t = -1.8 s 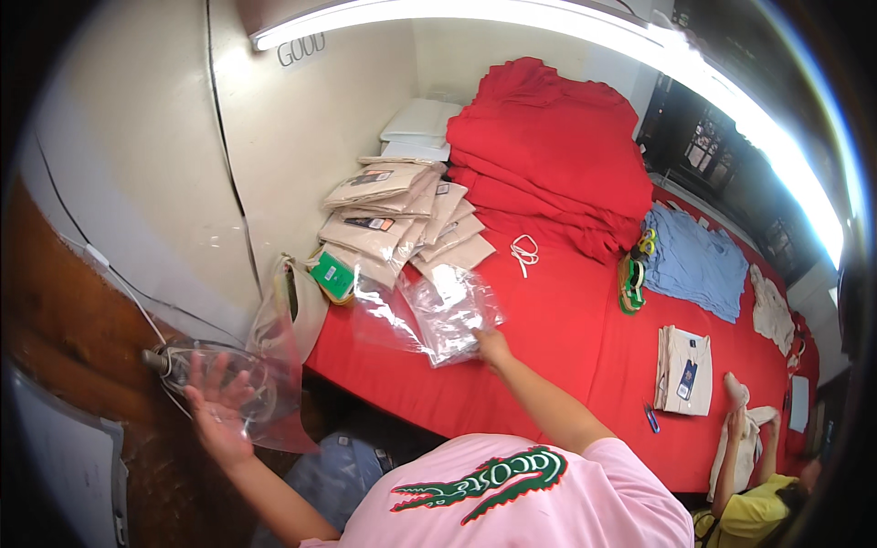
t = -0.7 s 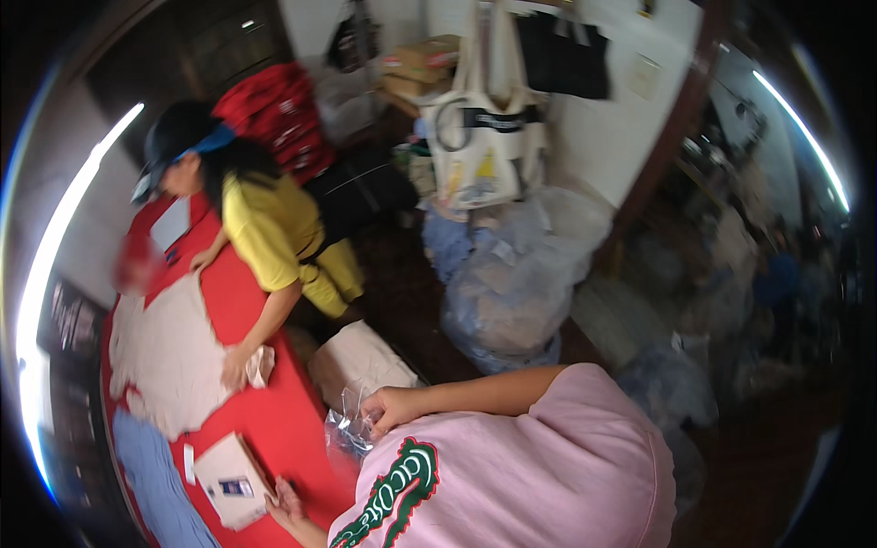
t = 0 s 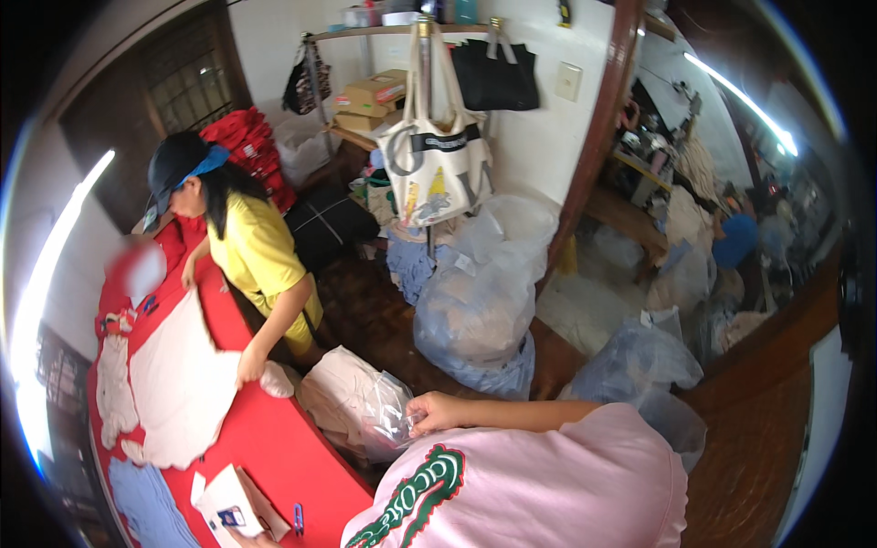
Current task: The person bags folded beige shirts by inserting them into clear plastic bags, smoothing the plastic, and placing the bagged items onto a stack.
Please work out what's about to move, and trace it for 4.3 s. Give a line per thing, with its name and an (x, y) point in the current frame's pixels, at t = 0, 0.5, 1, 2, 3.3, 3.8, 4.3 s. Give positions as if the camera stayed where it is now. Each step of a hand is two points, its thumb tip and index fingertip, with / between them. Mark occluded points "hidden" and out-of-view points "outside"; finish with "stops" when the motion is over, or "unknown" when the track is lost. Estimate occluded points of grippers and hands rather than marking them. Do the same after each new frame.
clear plastic bag: (384, 418) (360, 405) (371, 457) (413, 525) (390, 483) (427, 490) (427, 525)
folded beige shirt with tag: (236, 512) outside outside stops
left hand: (230, 492)/(225, 492) outside outside outside (398, 459)/(379, 454) (456, 493)/(452, 495) (453, 530)/(452, 530)
right hand: (411, 437)/(408, 427) (384, 398)/(378, 391) (365, 441)/(362, 442) (394, 499)/(390, 500) (366, 455)/(364, 475) (405, 475)/(405, 473) (378, 521)/(375, 522)

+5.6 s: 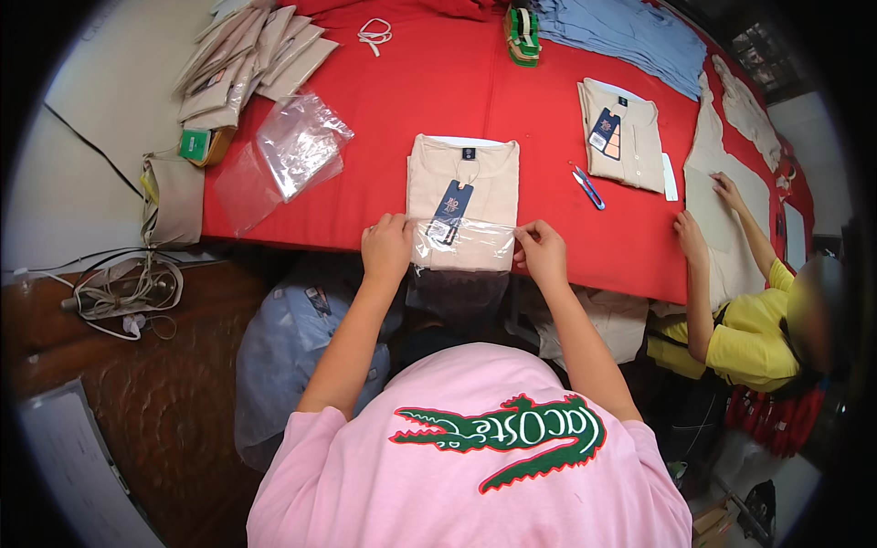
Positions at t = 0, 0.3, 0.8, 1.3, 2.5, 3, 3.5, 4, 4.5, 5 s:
clear plastic bag: (460, 267) (466, 265) (465, 258) (461, 252) (463, 249) (463, 251) (461, 244) (461, 251) (460, 252) (468, 254)
left hand: (410, 224)/(402, 214) (443, 217)/(434, 189) (432, 216)/(426, 213) (436, 219)/(432, 213) (436, 202)/(433, 204) (418, 237)/(414, 231) (422, 231)/(417, 225) (420, 224)/(418, 223) (419, 216)/(418, 217) (469, 232)/(472, 213)
right hand: (519, 231)/(519, 236) (518, 234)/(517, 237) (506, 230)/(517, 218) (479, 205)/(488, 196) (501, 216)/(503, 215) (515, 233)/(517, 226) (482, 201)/(478, 186) (447, 187)/(450, 142) (453, 197)/(453, 168) (495, 226)/(499, 220)

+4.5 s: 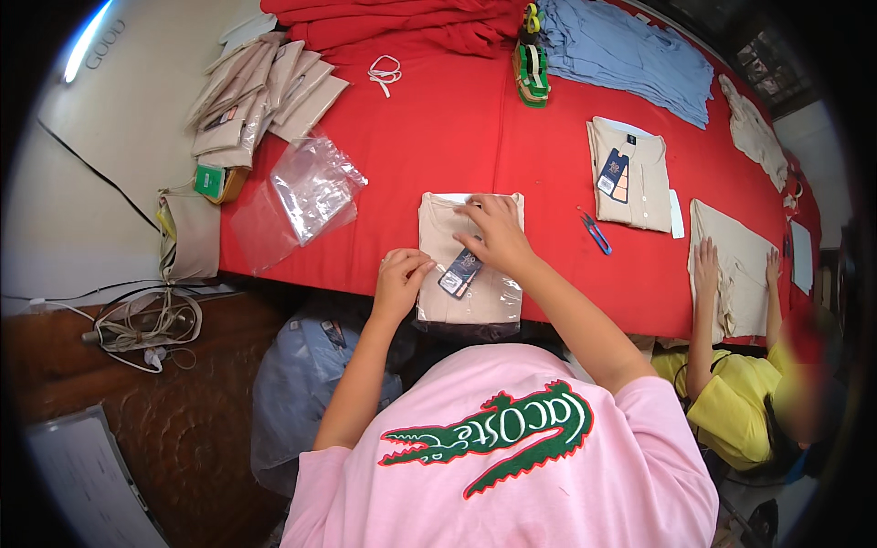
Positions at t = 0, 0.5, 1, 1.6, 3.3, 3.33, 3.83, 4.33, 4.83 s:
folded beige shirt with tag: (471, 259) (473, 255) (474, 257) (468, 267) (468, 269) (468, 269) (468, 270) (465, 280) (464, 279)
left hand: (431, 265)/(429, 264) (479, 279)/(482, 261) (459, 275)/(457, 273) (460, 269)/(451, 268) (423, 276)/(421, 275) (421, 271)/(419, 270) (428, 271)/(428, 270) (435, 255)/(430, 253) (430, 244)/(427, 242)
right hand: (464, 245)/(464, 216) (504, 274)/(508, 268) (515, 271)/(516, 261) (467, 229)/(462, 204) (469, 263)/(462, 249) (469, 264)/(461, 251) (456, 224)/(454, 205) (487, 259)/(491, 247) (512, 267)/(513, 262)

